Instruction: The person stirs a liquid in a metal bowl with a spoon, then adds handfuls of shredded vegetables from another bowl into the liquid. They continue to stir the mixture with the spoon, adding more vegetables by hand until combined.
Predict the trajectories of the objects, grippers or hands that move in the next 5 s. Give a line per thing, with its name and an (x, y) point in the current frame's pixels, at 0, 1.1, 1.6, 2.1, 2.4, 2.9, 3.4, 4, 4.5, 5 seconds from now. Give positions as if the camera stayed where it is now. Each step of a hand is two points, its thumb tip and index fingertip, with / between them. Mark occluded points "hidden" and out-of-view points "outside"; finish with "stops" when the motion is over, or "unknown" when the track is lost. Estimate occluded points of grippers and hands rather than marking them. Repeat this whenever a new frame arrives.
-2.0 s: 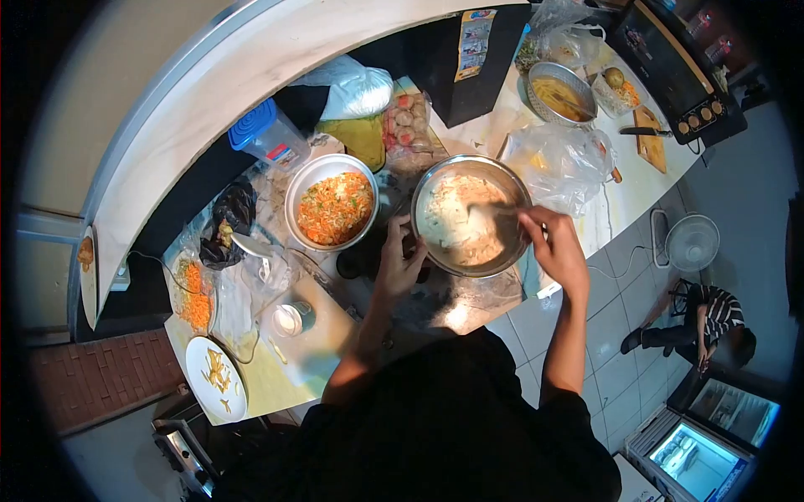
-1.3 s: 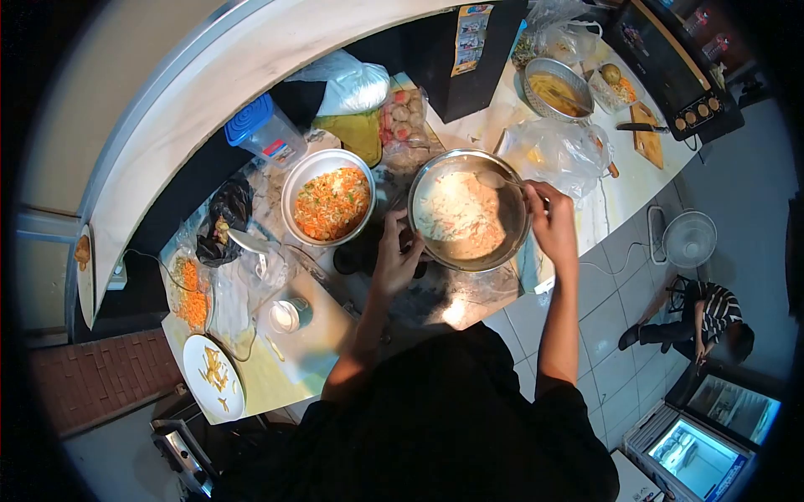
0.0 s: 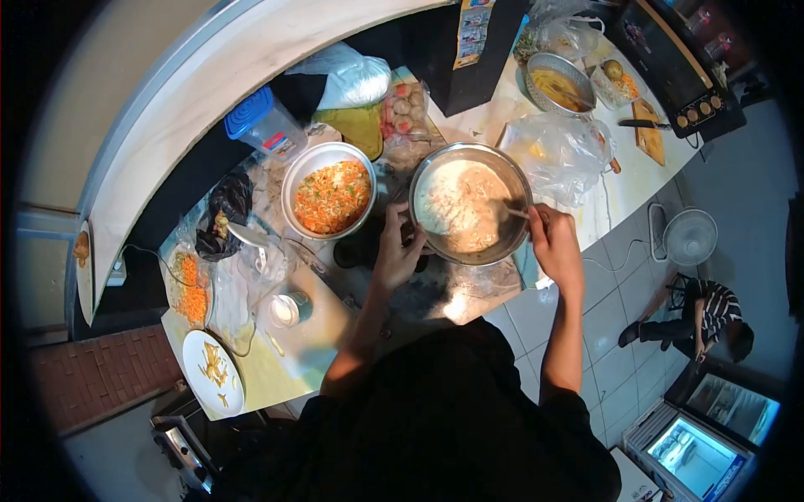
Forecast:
metal spoon: (515, 212) (509, 220) (512, 209) (510, 202) (470, 227) (512, 210) (486, 230) (492, 189) (492, 229) (473, 225)
right hand: (531, 204)/(528, 212) (518, 221)/(518, 221) (527, 215)/(527, 213) (522, 213)/(521, 210) (487, 226)/(485, 226) (534, 216)/(529, 222) (509, 225)/(504, 229) (510, 196)/(505, 191) (513, 221)/(507, 230) (502, 211)/(493, 221)

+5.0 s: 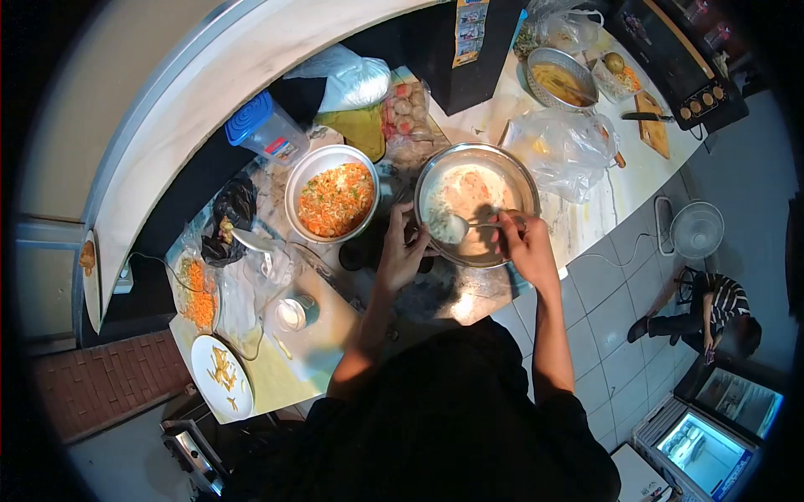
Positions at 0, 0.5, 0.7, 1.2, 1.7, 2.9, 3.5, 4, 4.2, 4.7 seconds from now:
metal spoon: (477, 225) (496, 220) (481, 187) (518, 192) (476, 215) (474, 202) (476, 198) (473, 199) (516, 208) (508, 196)
right hand: (507, 210)/(498, 220) (518, 211)/(514, 212) (495, 187)/(493, 185) (537, 195)/(534, 194) (493, 212)/(493, 220) (491, 204)/(488, 203) (497, 202)/(494, 196) (491, 202)/(487, 200) (534, 208)/(531, 205) (526, 200)/(522, 197)

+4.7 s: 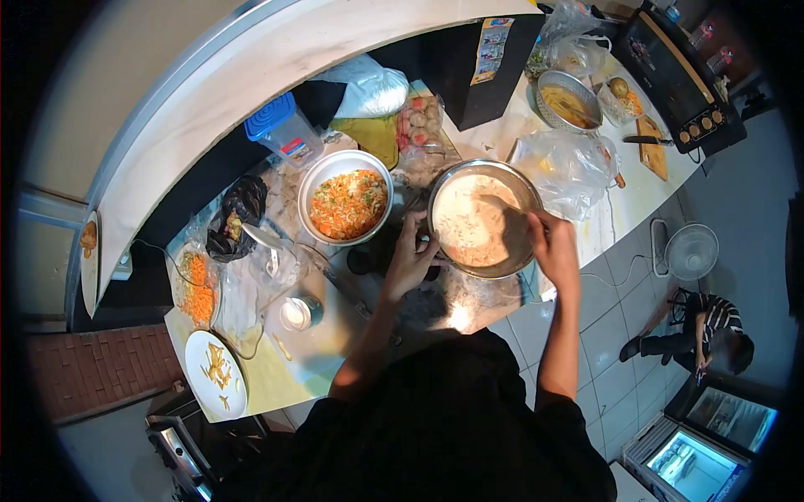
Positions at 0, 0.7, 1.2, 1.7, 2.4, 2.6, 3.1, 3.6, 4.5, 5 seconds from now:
metal spoon: (516, 210) (529, 229) (531, 235) (540, 230) (516, 238) (530, 240) (532, 249) (537, 216) (516, 214) (523, 218)
right hand: (533, 214)/(529, 211) (552, 223)/(544, 232) (553, 237)/(544, 243) (560, 235)/(551, 236) (551, 237)/(536, 241) (563, 238)/(549, 243) (556, 249)/(548, 251) (559, 223)/(553, 220) (549, 220)/(536, 217) (546, 226)/(539, 219)

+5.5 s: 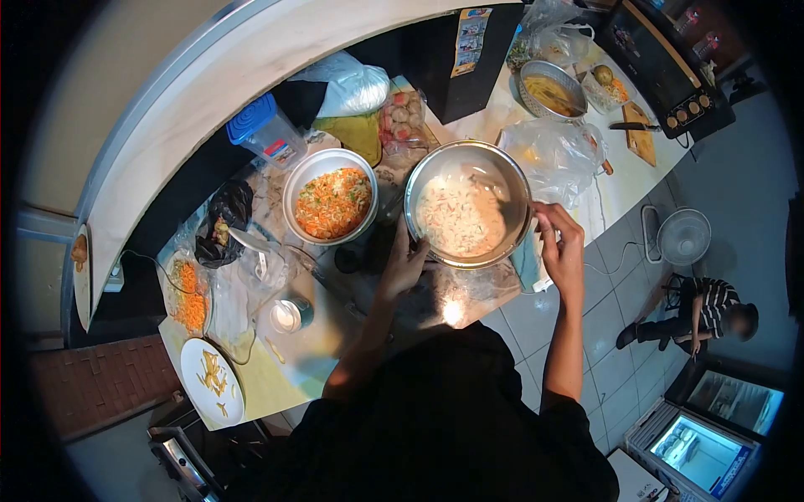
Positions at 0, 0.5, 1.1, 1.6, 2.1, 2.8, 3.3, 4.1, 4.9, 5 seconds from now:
metal spoon: (516, 201) (519, 199) (510, 212) (504, 206) (499, 202) (506, 210) (527, 221) (525, 226) (500, 230) (499, 224)
right hand: (536, 212)/(531, 206) (540, 207)/(533, 202) (536, 217)/(531, 213) (524, 209)/(516, 206) (523, 202)/(516, 193) (525, 219)/(516, 212) (549, 224)/(543, 214) (539, 233)/(537, 230) (541, 227)/(520, 231) (540, 227)/(521, 228)

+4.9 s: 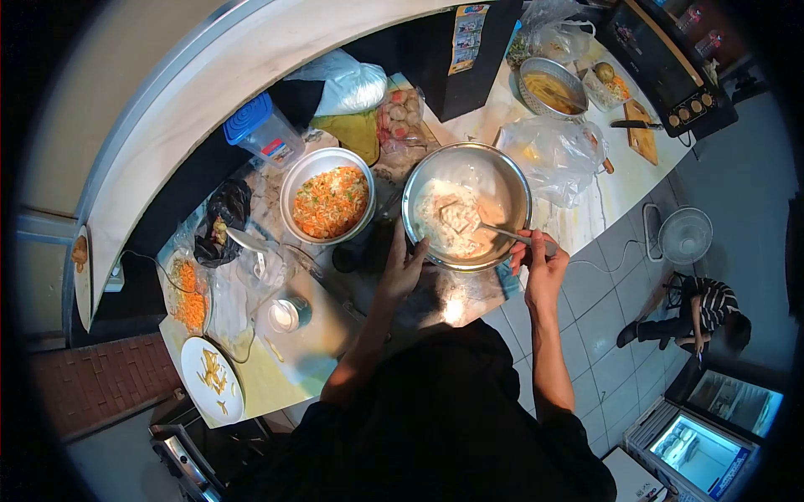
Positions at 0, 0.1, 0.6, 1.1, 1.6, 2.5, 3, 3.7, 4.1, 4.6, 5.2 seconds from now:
metal spoon: (498, 230) (496, 224) (525, 229) (487, 229) (496, 219) (508, 247) (477, 211) (501, 232) (514, 241) (490, 220) (525, 231)
right hand: (539, 227)/(518, 231) (538, 227)/(519, 228) (540, 232)/(534, 230) (521, 221)/(503, 227) (513, 232)/(504, 224) (522, 238)/(509, 246) (508, 214)/(494, 215) (521, 246)/(517, 239) (529, 228)/(520, 238) (524, 213)/(505, 218) (541, 230)/(536, 232)

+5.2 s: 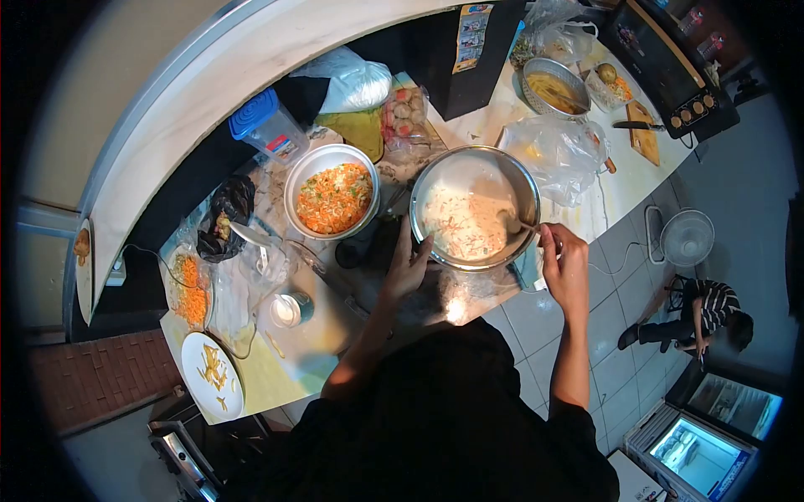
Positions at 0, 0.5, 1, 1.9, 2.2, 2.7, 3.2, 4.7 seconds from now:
metal spoon: (528, 227) (484, 220) (483, 227) (508, 239) (487, 227) (489, 232) (485, 226) (479, 230)
right hand: (543, 226)/(538, 228) (517, 210)/(499, 218) (507, 233)/(499, 226) (522, 228)/(513, 238) (514, 216)/(497, 223) (514, 243)/(505, 234) (506, 237)/(500, 231) (501, 234)/(493, 226)

